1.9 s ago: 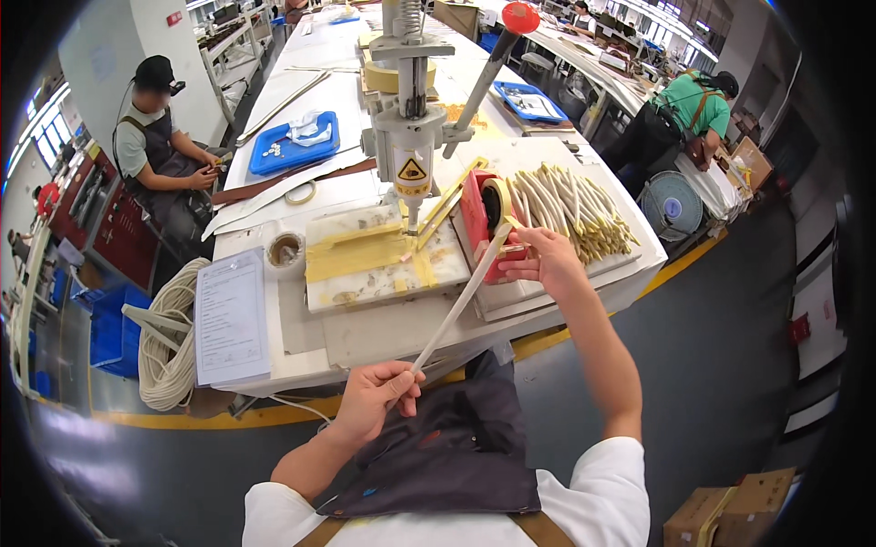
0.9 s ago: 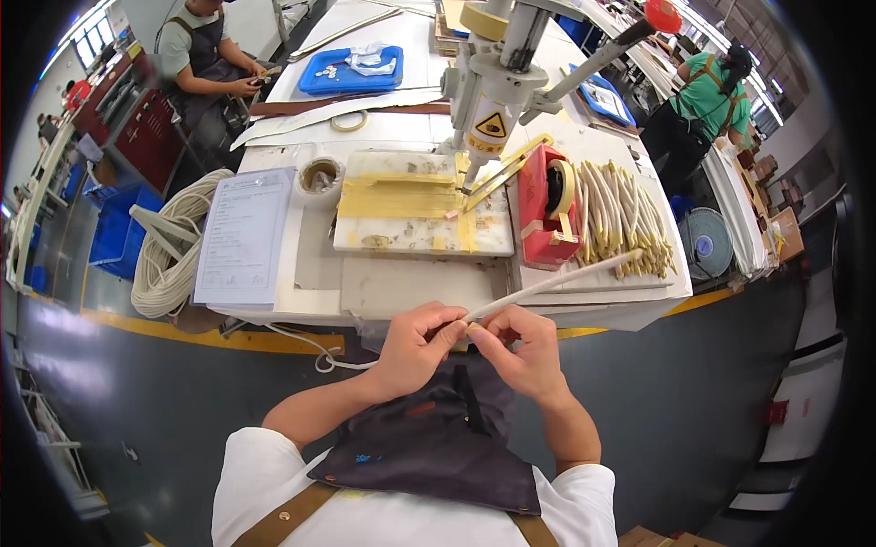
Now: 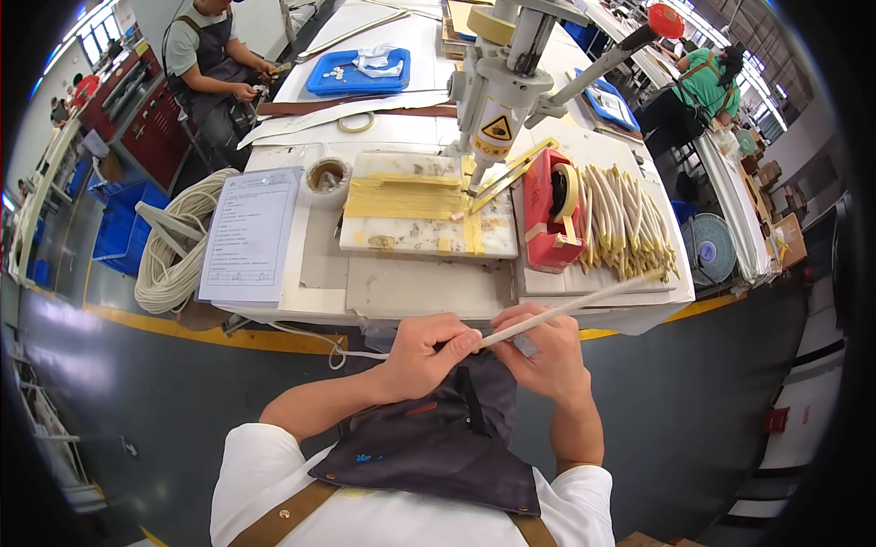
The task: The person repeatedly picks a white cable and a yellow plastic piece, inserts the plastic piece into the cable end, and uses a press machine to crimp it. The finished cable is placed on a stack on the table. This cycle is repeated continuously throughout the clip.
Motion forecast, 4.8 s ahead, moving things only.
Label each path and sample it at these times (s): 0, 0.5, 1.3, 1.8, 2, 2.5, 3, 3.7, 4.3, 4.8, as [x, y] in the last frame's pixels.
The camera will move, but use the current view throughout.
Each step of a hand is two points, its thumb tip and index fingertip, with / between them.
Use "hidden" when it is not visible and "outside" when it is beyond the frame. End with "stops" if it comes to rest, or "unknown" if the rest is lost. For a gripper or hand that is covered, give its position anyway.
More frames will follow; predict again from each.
long white cable: [541, 317] [548, 316] [529, 338] [540, 347] [512, 343] [531, 309] [460, 256] [463, 217] stops
left hand: [478, 341]/[476, 341] [491, 364]/[486, 365] [467, 360]/[476, 338] [475, 363]/[476, 387] [476, 362]/[477, 387] [470, 351]/[468, 359] [415, 301]/[424, 308] [429, 244]/[429, 237] [425, 238]/[430, 228] [431, 239]/[439, 227]
right hand: [492, 341]/[502, 331] [499, 341]/[500, 332] [491, 364]/[486, 330] [486, 371]/[492, 361] [488, 364]/[487, 350] [480, 341]/[475, 334] [500, 219]/[484, 216] [500, 191]/[522, 173] [495, 189]/[501, 180] [493, 193]/[499, 190]

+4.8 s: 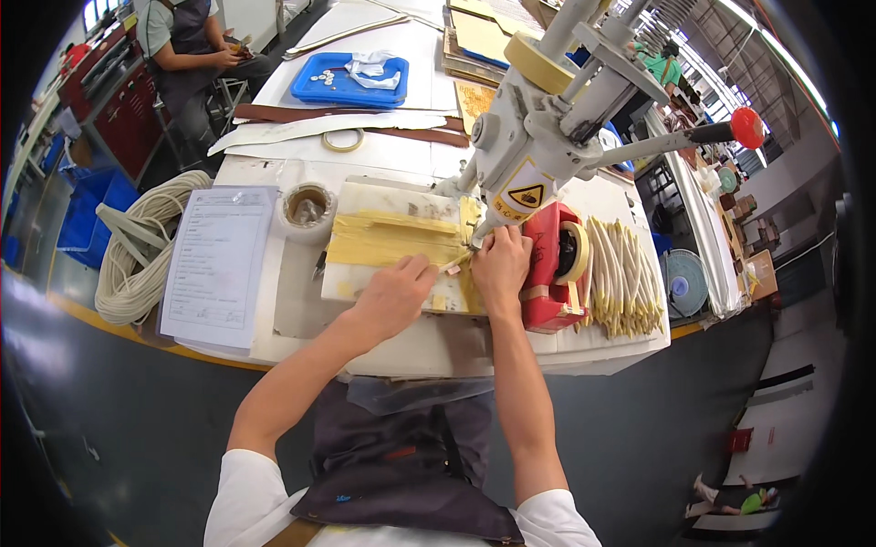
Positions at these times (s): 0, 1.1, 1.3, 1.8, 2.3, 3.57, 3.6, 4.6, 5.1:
long white cable: [456, 261] [464, 254] [459, 255] [437, 255] [420, 238] [416, 237] [417, 235] [397, 389] [380, 279]
short yellow-tipped white cable: hidden hidden hidden [541, 241] [541, 241] [654, 259] [645, 261] hidden hidden
press lever with red knob: [704, 134] [700, 132] [703, 154] [697, 223] [700, 133] stops
left hand: [420, 287]/[429, 275] [418, 276]/[423, 273] [416, 275]/[425, 268] [420, 270]/[423, 260] [420, 253]/[411, 244] [414, 250]/[406, 246] [415, 249]/[407, 245] [245, 409]/[241, 392] [312, 281]/[309, 273]
right hand: [488, 238]/[493, 233] [756, 149]/[717, 103] [757, 110]/[717, 104] [741, 218]/[700, 204] [532, 261]/[533, 236] [658, 293]/[661, 291] [652, 286]/[655, 283] [510, 367]/[513, 359] [442, 287]/[449, 280]

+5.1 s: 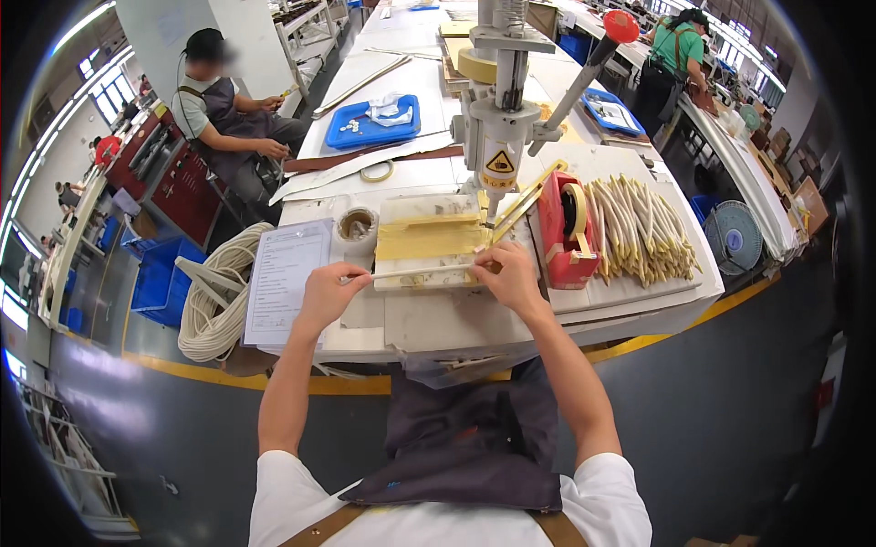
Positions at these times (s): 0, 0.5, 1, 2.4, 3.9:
long white cable: [422, 271] [423, 271] [423, 267] [530, 325] [553, 333]
left hand: [367, 280]/[364, 275] [366, 282]/[367, 273] [367, 278]/[367, 270] [474, 374]/[481, 377] [492, 374]/[499, 360]
right hand: [476, 269]/[481, 263] [477, 269]/[483, 258] [476, 267]/[483, 253] [579, 282]/[576, 287] [504, 370]/[512, 368]

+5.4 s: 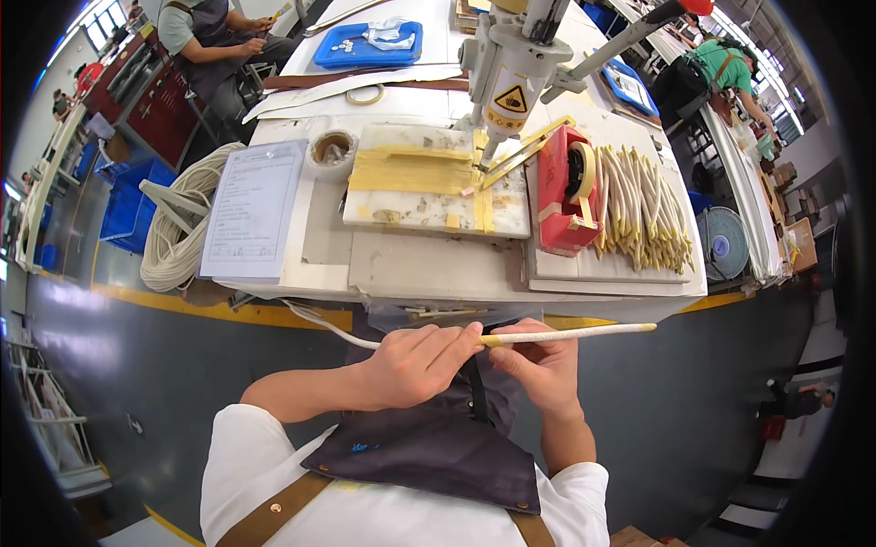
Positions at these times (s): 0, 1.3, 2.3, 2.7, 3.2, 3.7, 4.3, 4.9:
long white cable: [545, 335] [546, 320] [470, 192] [466, 191] [470, 191] [474, 189] [471, 185] [453, 181]
press lever with red knob: [658, 18] [658, 18] [658, 18] [658, 18] [658, 18] [658, 18] [653, 17] [659, 43]
left hand: [469, 349]/[479, 322] [469, 348]/[471, 371] [421, 225]/[422, 218] [427, 216]/[430, 210] [439, 210]/[445, 204] [441, 211]/[452, 199] [437, 206]/[447, 200] [427, 194]/[427, 188]
right hand: [494, 359]/[494, 334] [508, 362]/[491, 357] [496, 172]/[529, 155] [505, 165]/[515, 156] [510, 167]/[517, 159] [508, 169]/[516, 161] outside [691, 0]/[654, 3]

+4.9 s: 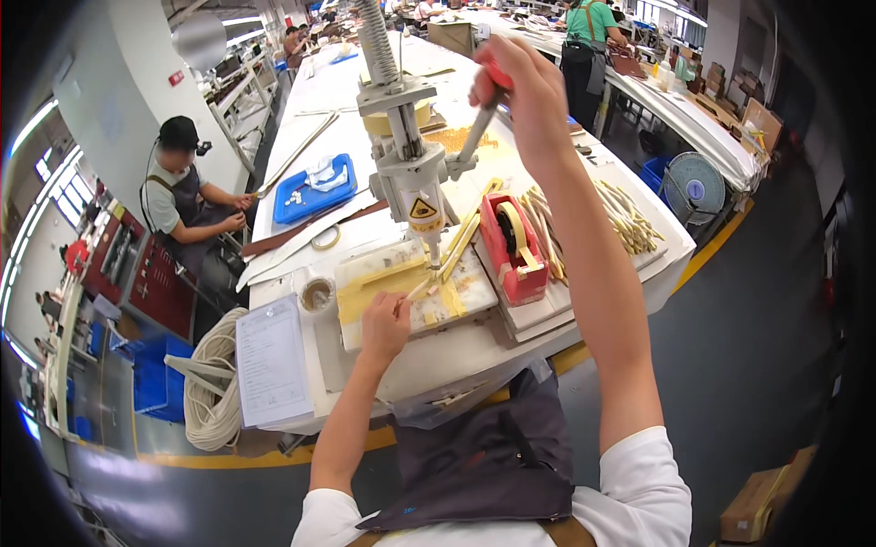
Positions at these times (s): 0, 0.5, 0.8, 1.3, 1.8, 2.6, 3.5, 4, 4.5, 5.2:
long white cable: [424, 283] [428, 290] [427, 293] [400, 283] [390, 285] [385, 290] [385, 290] [483, 375] [562, 395] [487, 375]
short yellow-tipped white cable: hidden hidden [467, 236] [467, 236] [470, 224] [468, 234] [573, 211] hidden hidden hidden
press lever with red knob: [489, 104] [511, 158] [516, 217] [492, 73] [484, 78] stops
left hand: [407, 303]/[406, 298] [418, 304]/[418, 299] [416, 309]/[416, 305] [399, 293]/[397, 292] [393, 294]/[392, 293] [386, 296]/[385, 296] [383, 297]/[387, 298] [475, 387]/[472, 374] [514, 440]/[516, 428] [445, 438]/[449, 427]
right hand: [496, 40]/[476, 65] [546, 135]/[527, 153] [548, 253]/[538, 252] [487, 24]/[470, 31] [461, 280]/[451, 264] [451, 293]/[449, 286] [589, 216]/[589, 211] [490, 379]/[484, 364] [652, 294]/[646, 291] [523, 331]/[518, 316]

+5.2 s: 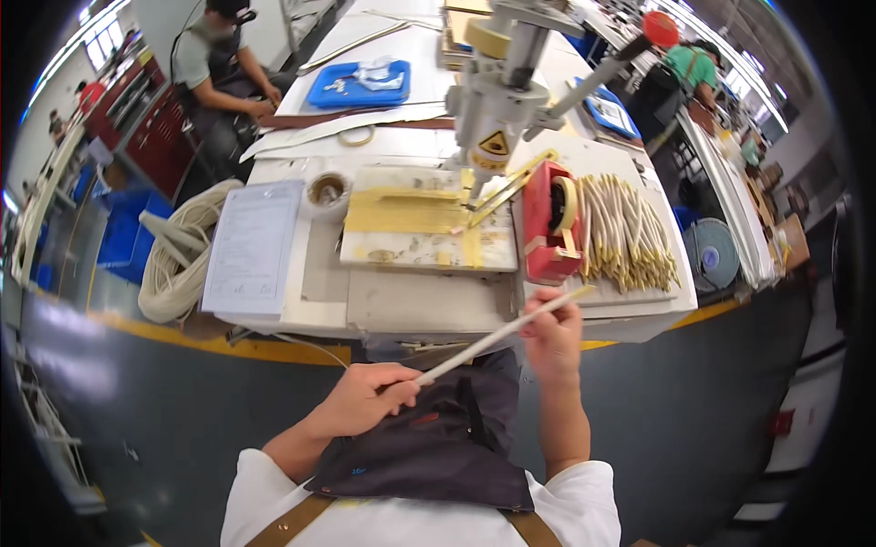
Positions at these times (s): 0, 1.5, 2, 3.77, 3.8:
long white cable: [486, 342] [396, 237] [399, 234] [527, 340] [525, 339]
left hand: [417, 393]/[424, 382] [333, 245]/[335, 239] [336, 241]/[335, 235] [474, 360]/[476, 342] [474, 360]/[477, 343]
right hand: [538, 312]/[539, 294] [456, 246]/[455, 241] [458, 250]/[457, 243] [485, 371]/[494, 374] [484, 369]/[493, 373]

